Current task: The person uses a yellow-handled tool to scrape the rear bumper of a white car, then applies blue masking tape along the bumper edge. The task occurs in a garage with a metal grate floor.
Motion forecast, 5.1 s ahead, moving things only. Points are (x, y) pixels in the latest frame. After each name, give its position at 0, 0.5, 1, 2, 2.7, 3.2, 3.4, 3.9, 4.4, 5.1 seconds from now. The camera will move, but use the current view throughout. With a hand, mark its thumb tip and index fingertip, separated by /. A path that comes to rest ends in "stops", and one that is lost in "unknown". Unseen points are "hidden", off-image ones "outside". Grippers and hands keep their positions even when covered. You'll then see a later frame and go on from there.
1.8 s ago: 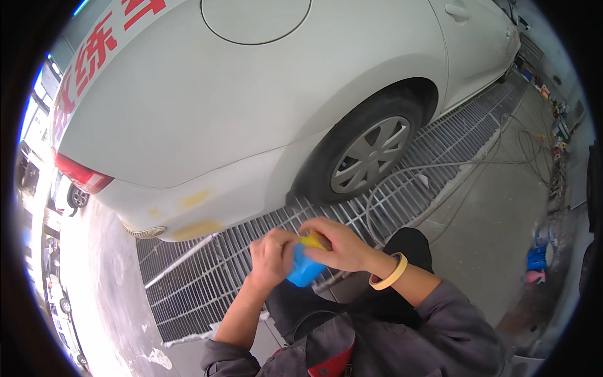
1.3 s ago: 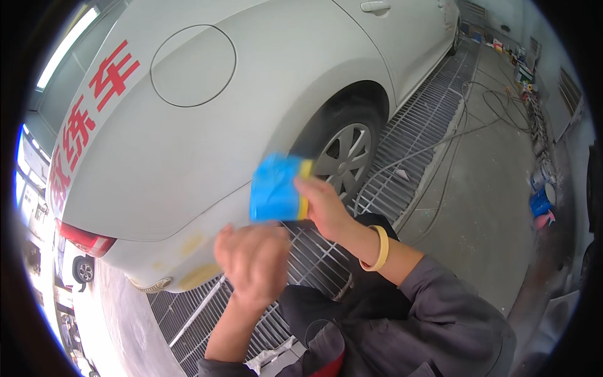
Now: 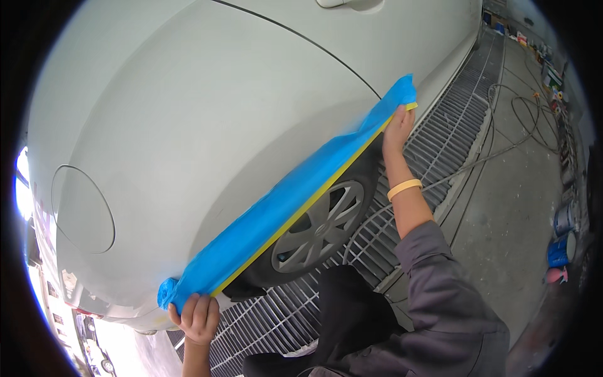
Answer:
blue masking film roll with yellow tape edge: (285, 201) (267, 225) (185, 264) (168, 268) (165, 271) stops
left hand: (205, 301)/(212, 301) (211, 297)/(217, 298) (180, 307)/(177, 313) (153, 310)/(155, 311) (152, 304)/(159, 306) stops
right hand: (401, 106)/(400, 101) (404, 121)/(407, 115) (236, 242)/(231, 238) (244, 241)/(245, 234) (230, 245)/(231, 240) (228, 243)/(231, 239) stops

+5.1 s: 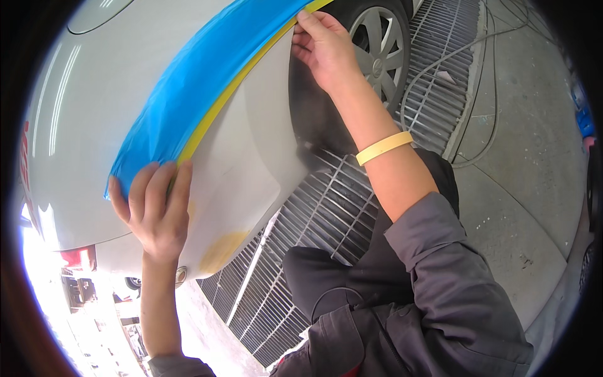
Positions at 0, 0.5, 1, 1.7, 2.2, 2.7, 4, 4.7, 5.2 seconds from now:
blue masking film roll with yellow tape edge: (198, 75) (197, 74) (193, 76) (180, 99) (169, 114) (166, 118) (136, 181) (137, 182) (137, 187)
left hand: (169, 180)/(185, 162) (168, 180)/(183, 159) (176, 176)/(184, 160) (176, 174)/(182, 158) (177, 165)/(181, 160) (170, 165)/(182, 155) (149, 226)/(150, 214) (148, 221)/(151, 206) (151, 221)/(153, 209)
right hand: (300, 12)/(299, 19) (297, 20)/(295, 31) (301, 41)/(297, 11) (273, 80)/(262, 45) (252, 102)/(245, 69) (242, 111)/(230, 80) (216, 144)/(203, 114) (210, 155)/(193, 128) (196, 174)/(180, 146)

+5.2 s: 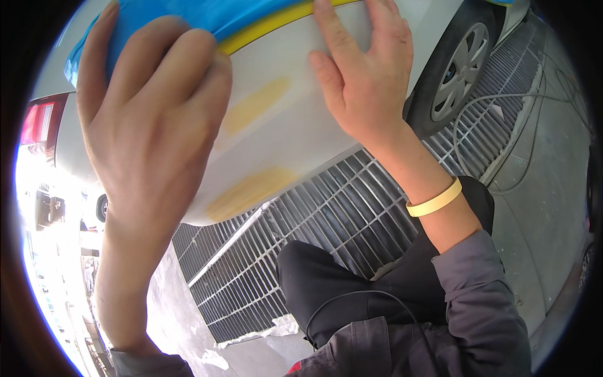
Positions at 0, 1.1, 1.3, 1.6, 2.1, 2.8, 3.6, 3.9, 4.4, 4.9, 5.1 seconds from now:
blue masking film roll with yellow tape edge: (212, 15) (167, 59) (164, 62) (165, 60) (166, 56) (168, 53) (182, 33) (179, 31) (163, 31) stops
left hand: (191, 86)/(220, 57) (132, 143)/(145, 120) (134, 146)/(147, 118) (134, 144)/(146, 117) (128, 141)/(135, 112) (64, 170)/(63, 148) (76, 131)/(75, 109) (78, 126)/(75, 107) (62, 121)/(64, 111) stops
right hand: (314, 50)/(319, 4) (273, 79)/(264, 38) (268, 78)/(261, 38) (250, 93)/(242, 51) (230, 105)/(202, 70) (211, 113)/(188, 78) (205, 114)/(183, 76) (203, 115)/(177, 81) (193, 112)/(159, 85) (189, 110)/(150, 85) (181, 109)/(143, 86)

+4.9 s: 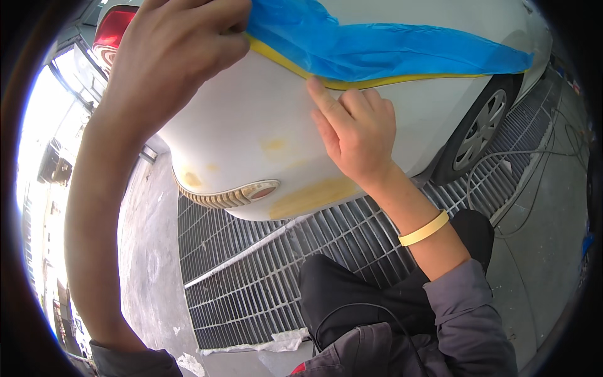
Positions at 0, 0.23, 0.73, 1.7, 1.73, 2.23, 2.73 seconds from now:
blue masking film roll with yellow tape edge: (349, 52) (348, 53) (338, 51) (312, 40) (311, 40) (289, 30) (293, 30)
left hand: (219, 52)/(228, 49) (219, 53)/(226, 51) (239, 30)/(233, 23) (163, 21)/(161, 14) (166, 19)/(163, 12) (172, 20)/(177, 7) (174, 24)/(178, 9)
right hand: (318, 111)/(308, 80) (314, 108)/(302, 77) (297, 100)/(289, 66) (297, 99)/(286, 65) (298, 99)/(286, 65) (284, 88)/(263, 53) (331, 119)/(314, 84)

